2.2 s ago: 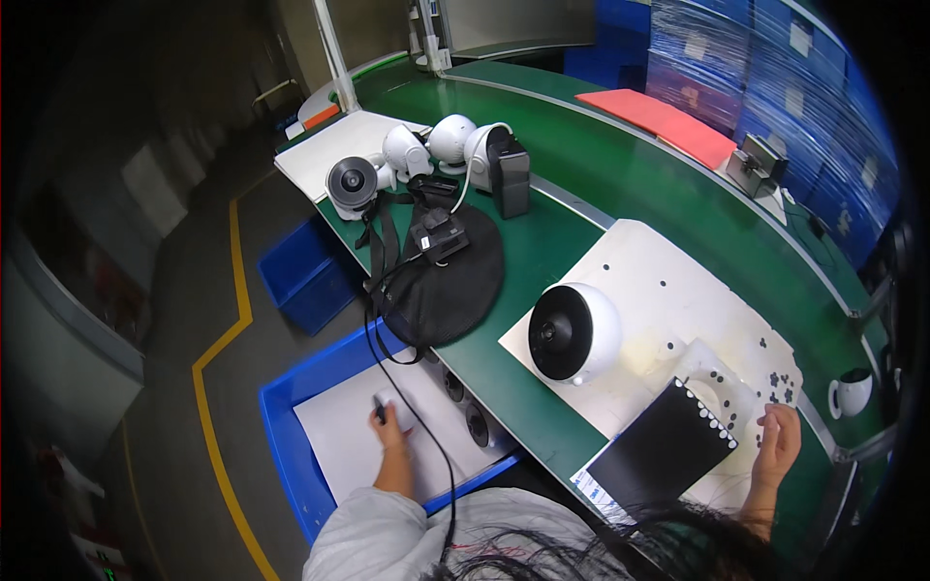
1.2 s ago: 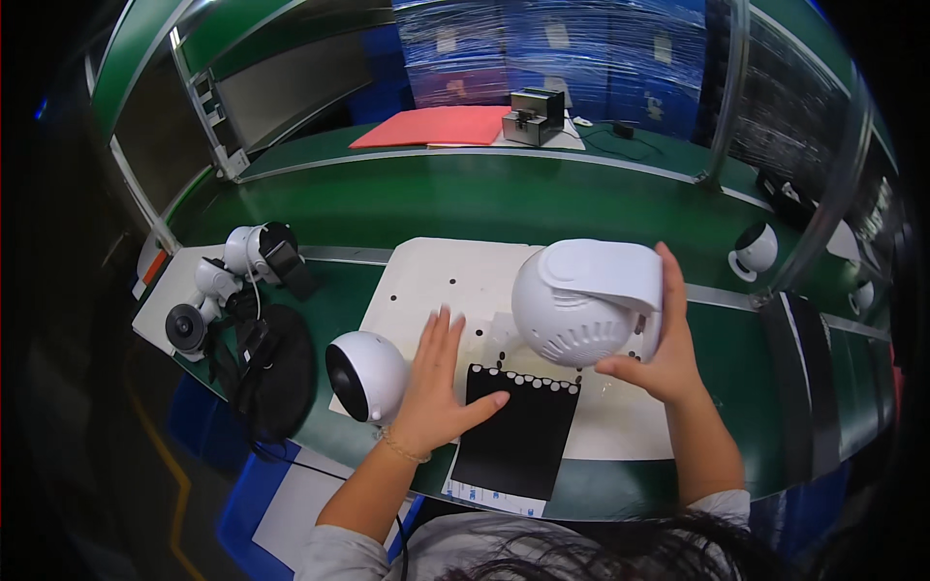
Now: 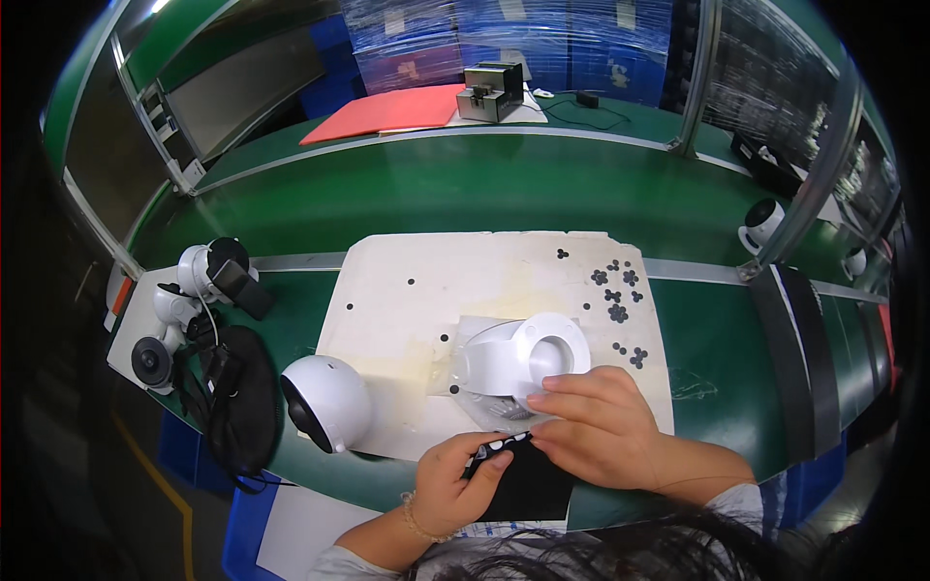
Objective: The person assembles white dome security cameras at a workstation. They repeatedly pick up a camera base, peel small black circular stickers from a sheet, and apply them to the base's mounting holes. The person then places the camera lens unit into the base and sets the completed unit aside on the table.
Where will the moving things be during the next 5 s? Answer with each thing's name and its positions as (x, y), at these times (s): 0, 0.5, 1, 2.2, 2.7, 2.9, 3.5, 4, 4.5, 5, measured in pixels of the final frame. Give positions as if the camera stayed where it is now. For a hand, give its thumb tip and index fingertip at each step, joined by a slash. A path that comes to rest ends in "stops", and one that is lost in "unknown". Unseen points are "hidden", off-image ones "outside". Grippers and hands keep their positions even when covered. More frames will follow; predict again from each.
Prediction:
black sticker sheet: (523, 476) (522, 477) (519, 480) (523, 482) (544, 463) (530, 470) (532, 473) (534, 474) (543, 473) (544, 475)
left hand: (505, 453)/(500, 435) (506, 453)/(492, 452) (506, 454)/(492, 453) (507, 460)/(495, 454) (524, 450)/(513, 439) (503, 457)/(496, 445) (511, 461)/(493, 456) (513, 462)/(501, 452) (519, 465)/(511, 445) (518, 458)/(510, 443)
right hand: (548, 442)/(546, 430) (539, 455)/(535, 441) (545, 450)/(545, 439) (527, 475)/(504, 450) (587, 349)/(609, 274) (579, 345)/(595, 267) (580, 348)/(598, 268) (582, 354)/(581, 321) (539, 359)/(538, 297) (558, 397)/(552, 387)

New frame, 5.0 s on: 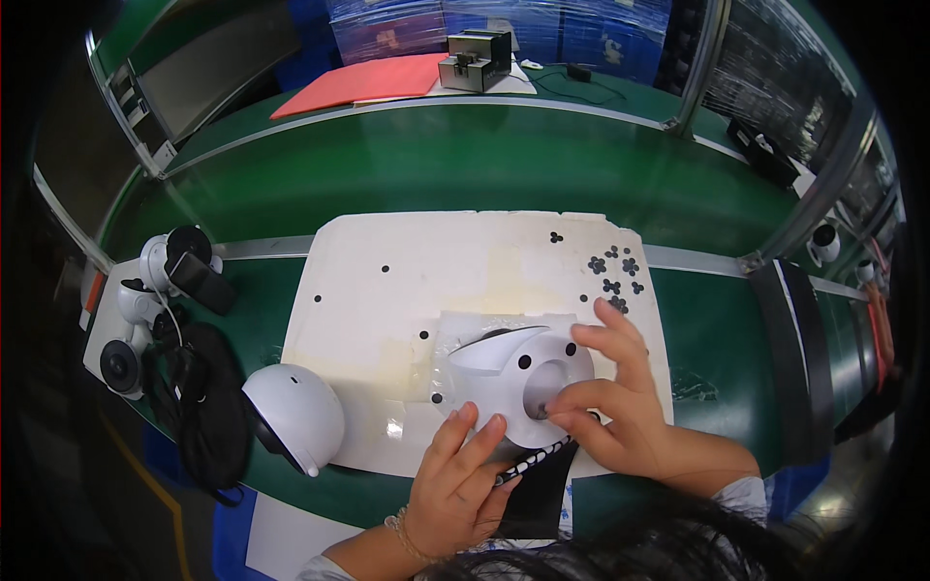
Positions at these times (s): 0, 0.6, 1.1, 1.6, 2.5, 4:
white dome camera: (517, 383) (519, 380) (524, 380) (532, 380) (550, 308) (775, 228)
white dome camera: (294, 417) (294, 417) (294, 417) (294, 417) (294, 417) (508, 365)
black sticker sheet: (538, 487) (533, 494) (533, 497) (540, 482) (536, 492) (523, 519)
left hand: (510, 476)/(502, 461) (513, 469)/(502, 456) (513, 467)/(496, 457) (512, 467)/(491, 461) (501, 497)/(490, 482) (501, 524)/(518, 495)
right hand: (559, 414)/(553, 405) (549, 452)/(544, 432) (531, 490)/(531, 480) (580, 414)/(580, 409) (631, 295)/(607, 275) (572, 329)/(552, 308)

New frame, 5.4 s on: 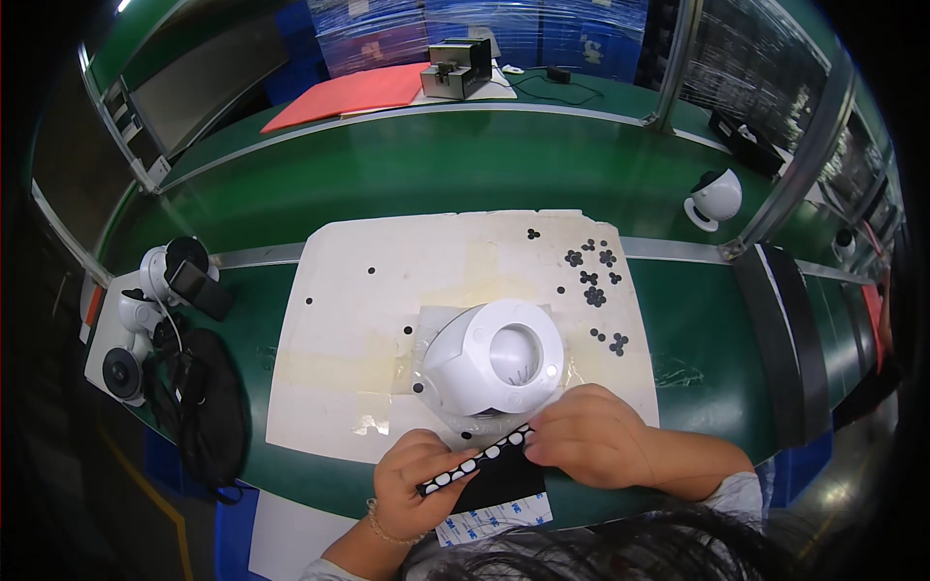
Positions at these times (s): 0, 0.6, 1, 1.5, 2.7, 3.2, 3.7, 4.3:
black sticker sheet: (494, 472) (496, 469) (499, 469) (503, 474) (507, 468) (506, 467) (507, 465) (509, 458)
right hand: (545, 457)/(527, 448) (530, 504)/(516, 507) (541, 318)/(537, 233) (542, 332)/(535, 277) (536, 415)/(532, 410) (529, 414)/(525, 412) (538, 419)/(530, 401) (563, 384)/(563, 373)

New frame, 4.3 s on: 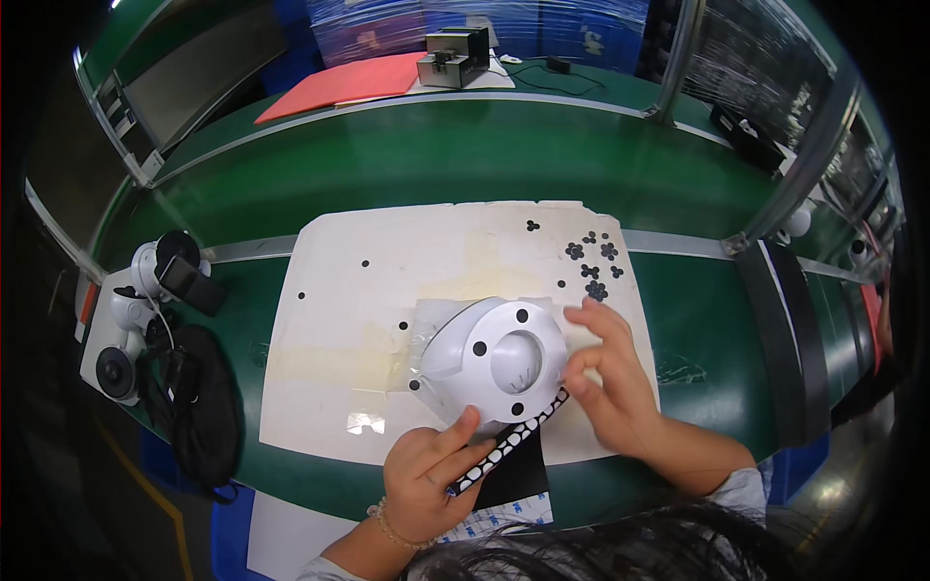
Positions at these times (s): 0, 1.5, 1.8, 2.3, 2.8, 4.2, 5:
white dome camera: (493, 360) (518, 194) (617, 172) (715, 347) stops
white dome camera: hidden hidden hidden (377, 468) (338, 553) (318, 385) (318, 385)
white dome camera: hidden hidden hidden (315, 457) (315, 457) (311, 454) (238, 549)
black sticker sheet: (510, 458) (491, 446) (480, 449) stops
left hand: (480, 465)/(486, 445) (470, 442)/(402, 375) (233, 502)/(194, 491) (358, 478)/(334, 472) (327, 541)/(314, 541) (332, 435)/(311, 422) outside/(205, 518)
right hand: (567, 383)/(567, 372) (603, 205)/(593, 198) (626, 200)/(625, 196) (618, 283)/(612, 275) (623, 371)/(611, 351) (657, 348)/(643, 337) (653, 375)/(641, 371)

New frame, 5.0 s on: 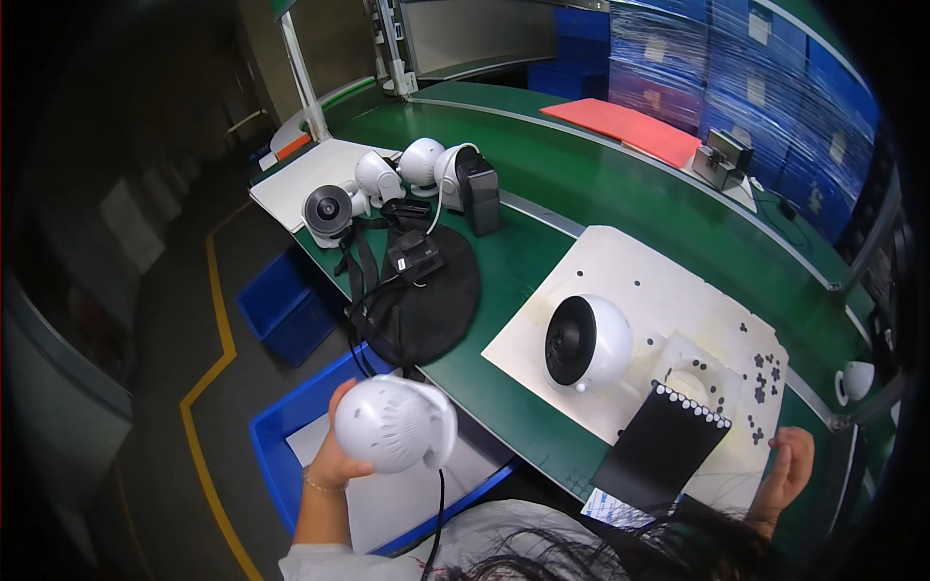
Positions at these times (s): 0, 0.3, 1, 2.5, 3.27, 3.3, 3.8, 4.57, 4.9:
white dome camera: (392, 423) (519, 343) (533, 325) stops
white dome camera: hidden hidden hidden (773, 369) (712, 393) stops
black sticker sheet: (661, 449) (661, 449) (661, 449) (661, 449) (637, 485) (638, 490) (665, 525) (675, 486) (670, 471)
left hand: (377, 469)/(360, 378) (537, 369)/(500, 280) (437, 370)/(428, 357) (664, 436)/(672, 371) (627, 470)/(627, 442) (628, 473)/(629, 446) (686, 489)/(681, 463) (668, 464)/(671, 447) (660, 455)/(667, 439)
right hand: (784, 448)/(777, 444) (790, 443)/(784, 436) (797, 442)/(791, 435) (775, 429)/(820, 349) (729, 437)/(739, 377) (735, 443)/(752, 378) (779, 536)/(792, 517) (711, 503)/(732, 467) (711, 464)/(722, 435)

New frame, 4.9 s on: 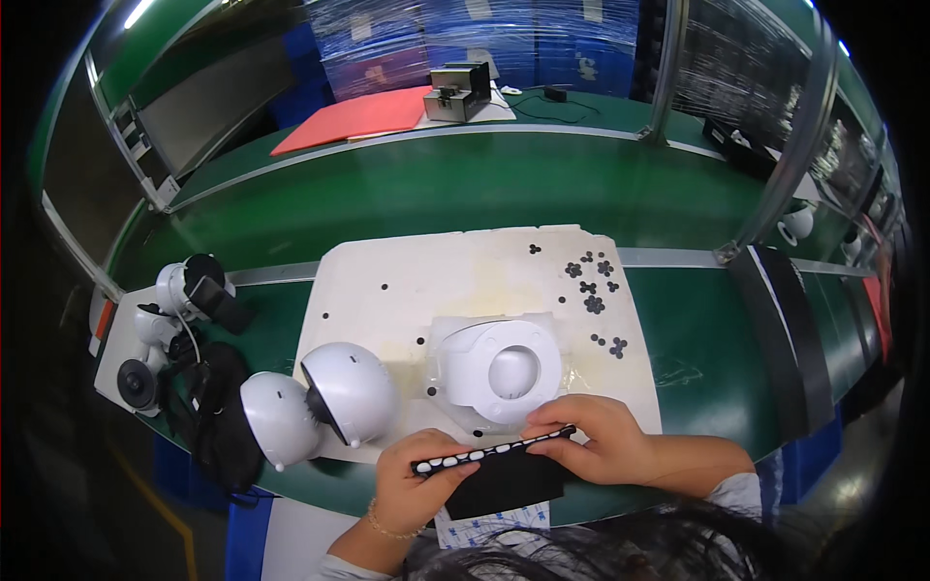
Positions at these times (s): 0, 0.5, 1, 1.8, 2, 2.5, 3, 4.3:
left hand: (474, 467)/(467, 451) (465, 460)/(454, 451) (476, 458)/(462, 449) (477, 469)/(486, 445) (475, 471)/(484, 447) (478, 470)/(488, 446) (488, 470)/(490, 444) (496, 464)/(489, 445)
right hand: (536, 452)/(527, 418) (573, 446)/(564, 436) (543, 453)/(547, 434) (556, 348)/(569, 269) (556, 346)/(565, 275) (545, 351)/(555, 287) (510, 356)/(507, 287) (527, 429)/(518, 409)

